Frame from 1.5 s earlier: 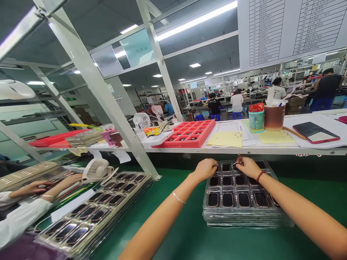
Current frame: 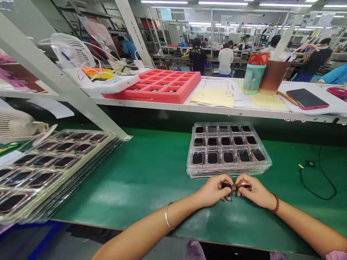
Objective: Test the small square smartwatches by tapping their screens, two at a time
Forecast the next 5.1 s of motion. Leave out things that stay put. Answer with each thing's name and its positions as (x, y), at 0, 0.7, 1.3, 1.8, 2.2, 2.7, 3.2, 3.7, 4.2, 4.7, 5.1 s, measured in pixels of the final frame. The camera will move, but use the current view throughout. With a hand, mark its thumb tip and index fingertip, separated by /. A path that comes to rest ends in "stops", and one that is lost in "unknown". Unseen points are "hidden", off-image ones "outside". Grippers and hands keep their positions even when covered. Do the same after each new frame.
left hand: (233, 191)/(234, 187) (232, 189)/(237, 183) (232, 186)/(235, 177) (234, 190)/(236, 181) (236, 189)/(236, 187) (236, 187)/(237, 185) (234, 186)/(236, 184) (233, 189)/(234, 182) stops
right hand: (240, 189)/(237, 186) (251, 188)/(240, 181) (247, 184)/(239, 174) (247, 190)/(240, 182) (245, 187)/(240, 185) (243, 184)/(238, 183) (242, 184)/(237, 182) (242, 190)/(236, 182) (242, 192)/(235, 185) (242, 188)/(236, 184) (242, 193)/(236, 183)

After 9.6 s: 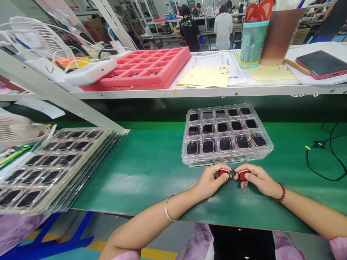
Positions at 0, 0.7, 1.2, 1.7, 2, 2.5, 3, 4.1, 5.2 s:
square rose-gold smartwatch: (224, 173) (225, 172) (224, 171) (226, 171) (227, 172) (228, 176) (227, 173) (224, 172) (228, 166)
left hand: (230, 175)/(232, 172) (229, 175)/(231, 168) (228, 176)/(230, 167) (226, 175)/(231, 163) (229, 174)/(233, 165) (230, 174)/(235, 172) (230, 174)/(235, 168) (227, 178)/(231, 169) (223, 166)/(234, 167)
right hand: (243, 173)/(236, 173) (241, 178)/(237, 173) (243, 181)/(236, 170) (243, 182)/(237, 172) (242, 179)/(239, 176) (243, 179)/(241, 179) (243, 181)/(237, 171) (243, 180)/(235, 171) (250, 169)/(238, 169)

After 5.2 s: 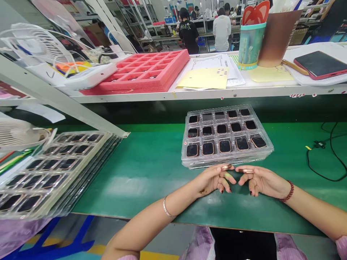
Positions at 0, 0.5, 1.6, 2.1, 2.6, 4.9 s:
square rose-gold smartwatch: (228, 168) (228, 171) (229, 176) (229, 177) (229, 177) hidden
square rose-gold smartwatch: (245, 170) (245, 172) (246, 176) (245, 176) (246, 176) (251, 182)
left hand: (223, 168)/(234, 169) (229, 179)/(233, 170) (234, 184)/(236, 171) (233, 185)/(236, 172) (233, 185)/(236, 173) outside
right hand: (250, 170)/(238, 170) (248, 177)/(238, 167) (244, 183)/(238, 174) (245, 183)/(238, 174) (244, 181)/(238, 175) (259, 183)/(247, 174)

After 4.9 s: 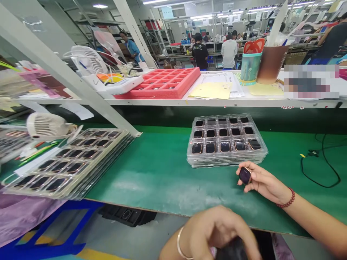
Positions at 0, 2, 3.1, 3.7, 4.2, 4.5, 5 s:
square rose-gold smartwatch: hidden (217, 190) (227, 171) (231, 175) (231, 175) (231, 175) (230, 172)
left hand: outside/(241, 248) (200, 195)/(212, 172) (229, 177)/(232, 166) (232, 180)/(233, 167) (232, 181)/(233, 169) (233, 181)/(233, 170) (232, 175)/(234, 167)

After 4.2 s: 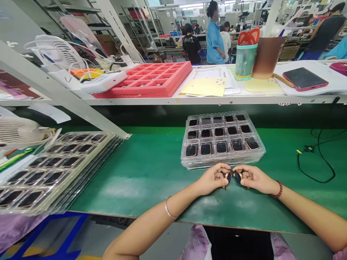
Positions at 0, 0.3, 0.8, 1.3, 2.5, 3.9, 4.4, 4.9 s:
square rose-gold smartwatch: (228, 177) (228, 177) (227, 173) (226, 175) (205, 120) stops
square rose-gold smartwatch: (237, 176) (237, 176) (238, 172) (238, 171) hidden (217, 118) stops
square rose-gold smartwatch: (229, 118) (229, 118) (229, 118) (229, 118) (228, 115) (224, 174) (224, 176) (224, 178)
square rose-gold smartwatch: (240, 117) (240, 117) (240, 117) (240, 117) (243, 114) (236, 172) (237, 175) (240, 176)
left hand: (230, 183)/(230, 170) (231, 183)/(230, 171) (229, 177)/(231, 168) (230, 191)/(232, 172) (232, 119)/(229, 116) (226, 176)/(230, 166) (227, 180)/(230, 170) (229, 182)/(230, 174)
right hand: (239, 183)/(233, 172) (238, 183)/(233, 172) (239, 177)/(232, 167) (240, 187)/(232, 167) (239, 116)/(240, 116) (240, 173)/(232, 164) (238, 177)/(232, 170) (238, 176)/(233, 173)

